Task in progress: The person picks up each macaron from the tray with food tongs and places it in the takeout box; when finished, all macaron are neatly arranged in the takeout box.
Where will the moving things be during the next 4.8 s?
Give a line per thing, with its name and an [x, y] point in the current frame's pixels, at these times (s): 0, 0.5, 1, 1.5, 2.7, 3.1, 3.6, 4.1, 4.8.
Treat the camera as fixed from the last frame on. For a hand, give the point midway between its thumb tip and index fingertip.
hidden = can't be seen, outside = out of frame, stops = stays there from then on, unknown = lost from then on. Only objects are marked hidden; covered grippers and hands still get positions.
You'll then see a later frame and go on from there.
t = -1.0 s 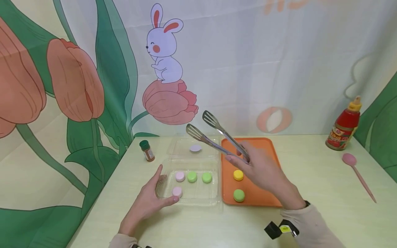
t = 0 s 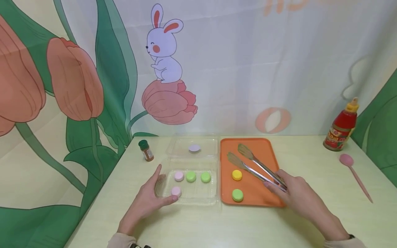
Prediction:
metal food tongs: [259, 170] [260, 182] [260, 185] [260, 185] [232, 174] [217, 183] [212, 190] [212, 190] [225, 159]
yellow macaron: [237, 175] [237, 175] [237, 174] [237, 174] [206, 166] [193, 180] [189, 189] stops
right hand: [263, 179] [263, 191] [263, 193] [263, 192] [240, 181] [226, 187] [219, 191] [219, 191] [235, 172]

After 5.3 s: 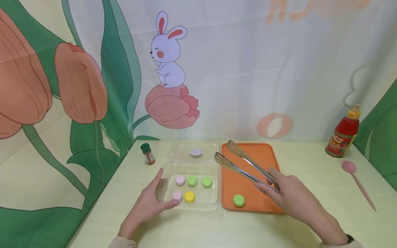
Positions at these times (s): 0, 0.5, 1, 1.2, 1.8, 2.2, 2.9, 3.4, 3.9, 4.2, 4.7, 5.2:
metal food tongs: [251, 168] [264, 193] [265, 205] [266, 206] [269, 205] [269, 205] [264, 192] [239, 186] [228, 189] [223, 192] stops
green macaron: [239, 200] [239, 200] [239, 200] [239, 200] [240, 197] [242, 193] [237, 181] [212, 180] [204, 189] [204, 195] [206, 196] [207, 198]
right hand: [257, 183] [271, 203] [271, 212] [271, 212] [273, 212] [273, 212] [271, 200] [250, 191] [237, 192] [232, 193] stops

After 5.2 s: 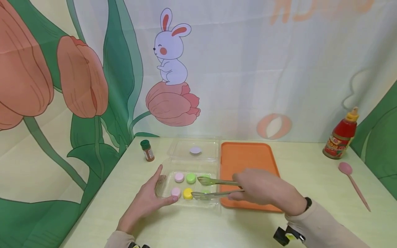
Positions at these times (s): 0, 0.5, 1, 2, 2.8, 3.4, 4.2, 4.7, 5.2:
metal food tongs: [225, 188] [237, 161] [273, 145] [309, 171] [308, 176] stops
right hand: [231, 192] [245, 171] [273, 156] [305, 175] [300, 179] [266, 149] [222, 150] [217, 159] [217, 157]

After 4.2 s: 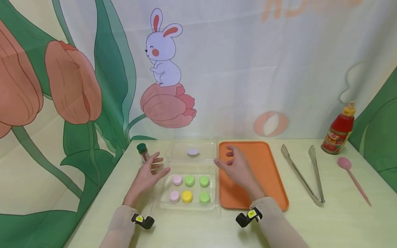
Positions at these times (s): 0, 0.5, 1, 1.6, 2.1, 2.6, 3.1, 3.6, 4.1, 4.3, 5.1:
clear plastic takeout box with hinged lid: [190, 176] [190, 175] [190, 175] [189, 173] [188, 181] [187, 183] stops
left hand: [167, 157] [167, 160] [169, 160] [167, 159] [167, 161] [161, 161] [162, 163] [163, 163] [159, 167] [157, 173] [157, 187]
right hand: [219, 151] [215, 159] [215, 157] [215, 157] [215, 161] [218, 161] [215, 166] [215, 177] [214, 181] stops

